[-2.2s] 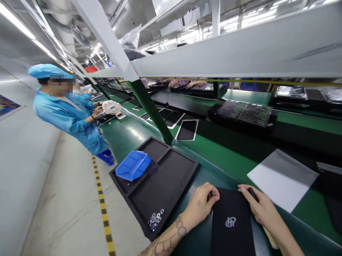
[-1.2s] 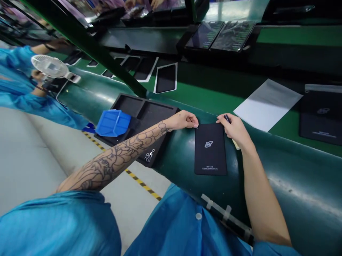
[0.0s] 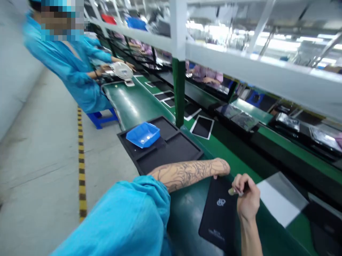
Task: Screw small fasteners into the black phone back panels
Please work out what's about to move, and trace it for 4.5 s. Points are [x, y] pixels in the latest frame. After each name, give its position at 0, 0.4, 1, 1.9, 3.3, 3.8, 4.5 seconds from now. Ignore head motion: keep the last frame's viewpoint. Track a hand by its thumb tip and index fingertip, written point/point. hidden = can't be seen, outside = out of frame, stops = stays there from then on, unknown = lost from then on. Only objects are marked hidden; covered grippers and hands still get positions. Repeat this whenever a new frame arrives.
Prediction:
black pen-like tool with cream tip: [239, 189] [227, 193] [228, 171] [219, 173] [219, 170] [248, 239] outside
black tablet with logo: [220, 212] [220, 212] [220, 212] [220, 212] [220, 212] [224, 208] [315, 223]
small silver ring: hidden hidden [213, 174] hidden hidden [222, 179] hidden
small silver ring: hidden hidden hidden hidden hidden [222, 228] [194, 210]
right hand: [249, 177]/[242, 191] [237, 183]/[229, 195] [238, 164]/[230, 177] [222, 165]/[220, 179] [223, 165]/[219, 179] [240, 230]/[240, 222] [325, 229]/[332, 232]

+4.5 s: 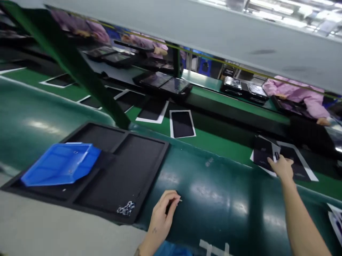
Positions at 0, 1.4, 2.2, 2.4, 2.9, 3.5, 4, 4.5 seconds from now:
black pen-like tool with cream tip: [277, 157] [238, 136] [225, 158] [224, 156] [223, 154] [223, 155] [201, 153] [194, 152]
black tablet with logo: [263, 153] [276, 162] stops
black tablet with logo: [183, 124] [225, 142] [197, 187] stops
small silver ring: [180, 200] hidden [188, 162] [189, 161] stops
left hand: [178, 198]/[181, 200] [179, 200]/[186, 200] [188, 162]/[188, 164] [189, 159]/[189, 160] [189, 160]/[188, 161] [187, 161]/[189, 155] [183, 154]/[182, 153] [139, 192]/[148, 182]
right hand: [268, 154]/[272, 154] [225, 137]/[231, 137] [228, 146]/[228, 149] [225, 145]/[224, 148] [223, 144]/[222, 148] [223, 144]/[223, 148] [209, 140]/[203, 156] [194, 145]/[198, 157]

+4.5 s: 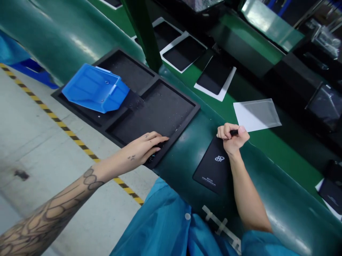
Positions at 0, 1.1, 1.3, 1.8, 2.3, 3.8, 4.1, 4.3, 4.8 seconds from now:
black pen-like tool with cream tip: [232, 132] [229, 131] [228, 133] [258, 160] [274, 177] hidden [206, 168] [245, 155] [254, 153]
black tablet with logo: [215, 165] [215, 165] [215, 165] [215, 165] [248, 148] hidden [292, 146] stops
black tablet with logo: [215, 74] [215, 74] [215, 74] [215, 74] [215, 74] hidden [225, 154] [221, 163] [221, 163]
small silver ring: [217, 135] [217, 135] [217, 135] [217, 135] [241, 118] hidden hidden hidden hidden
small silver ring: hidden hidden hidden [204, 171] [207, 156] hidden hidden [207, 149] [223, 139]
left hand: [160, 147]/[169, 140] [173, 127]/[177, 130] [170, 126]/[178, 127] [201, 168]/[202, 171] [199, 155]/[199, 155] [205, 161]/[204, 158] [199, 151]/[200, 150] [205, 144]/[205, 145] [216, 135]/[215, 136]
right hand: [240, 124]/[232, 139] [235, 123]/[228, 138] [238, 124]/[229, 139] [281, 150]/[255, 150] [262, 166]/[261, 156] unknown

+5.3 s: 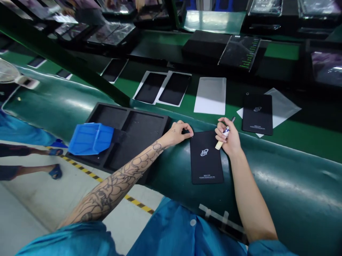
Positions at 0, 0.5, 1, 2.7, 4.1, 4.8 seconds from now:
black pen-like tool with cream tip: [225, 134] [224, 133] [203, 125] [208, 126] [184, 130] [216, 129]
left hand: [192, 134]/[192, 134] [194, 136]/[195, 124] [195, 133]/[193, 130] [164, 180]/[166, 172] [199, 168]/[200, 155] [193, 142]/[188, 130]
right hand: [224, 117]/[221, 121] [234, 113]/[228, 133] [213, 110]/[207, 128] [219, 112]/[213, 125] [179, 123]/[190, 134] [228, 111]/[214, 130]

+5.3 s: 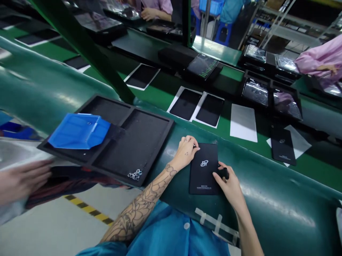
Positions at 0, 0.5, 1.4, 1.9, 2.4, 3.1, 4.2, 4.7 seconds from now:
black pen-like tool with cream tip: [227, 176] [225, 172] [219, 175] [265, 162] [238, 124] [257, 132] [221, 151] [224, 152]
black tablet with logo: [204, 169] [200, 175] [192, 178] [247, 135] [275, 141] stops
black tablet with logo: [210, 110] [210, 110] [210, 110] [210, 110] [210, 110] [242, 133] [211, 172] [213, 173]
right hand: [214, 173]/[216, 164] [212, 169]/[213, 163] [201, 175]/[212, 165] [255, 147]/[262, 144] [233, 126]/[237, 126] [248, 130]/[249, 135] [211, 159]/[219, 150] [211, 158]/[221, 150]

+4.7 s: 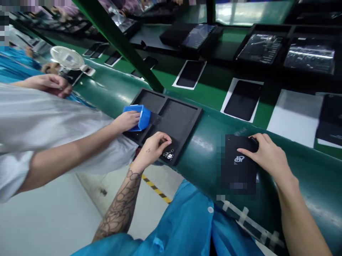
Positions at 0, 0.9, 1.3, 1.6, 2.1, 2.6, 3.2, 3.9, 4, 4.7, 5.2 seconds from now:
black pen-like tool with cream tip: [254, 142] [252, 141] [255, 142] [254, 132] [236, 131] [231, 133] [259, 139] outside outside [312, 78] hidden
black tablet with logo: [239, 164] [237, 164] [237, 164] [237, 164] [237, 164] [237, 164] [237, 164] outside [329, 124] outside outside
black tablet with logo: [243, 100] [243, 100] [243, 100] [243, 100] [243, 100] [243, 100] [243, 100] [243, 100] [243, 100] [274, 96] hidden
small silver ring: [170, 141] [229, 138] [229, 138] [228, 138] hidden hidden hidden hidden hidden hidden hidden
left hand: [172, 142]/[171, 143] [228, 138]/[226, 135] [232, 136]/[231, 131] [215, 134]/[212, 131] [172, 154]/[170, 156] [166, 148]/[165, 150] [220, 170]/[221, 171] [234, 167]/[235, 169] [234, 167]/[236, 169] [233, 165]/[234, 164] [211, 137]/[211, 138]
right hand: [238, 147]/[250, 140] [237, 149]/[250, 141] [239, 146]/[253, 142] [281, 115]/[259, 139] [241, 120]/[238, 139] [233, 122]/[236, 139] [279, 123]/[255, 141] outside outside [297, 88]/[294, 91] unknown

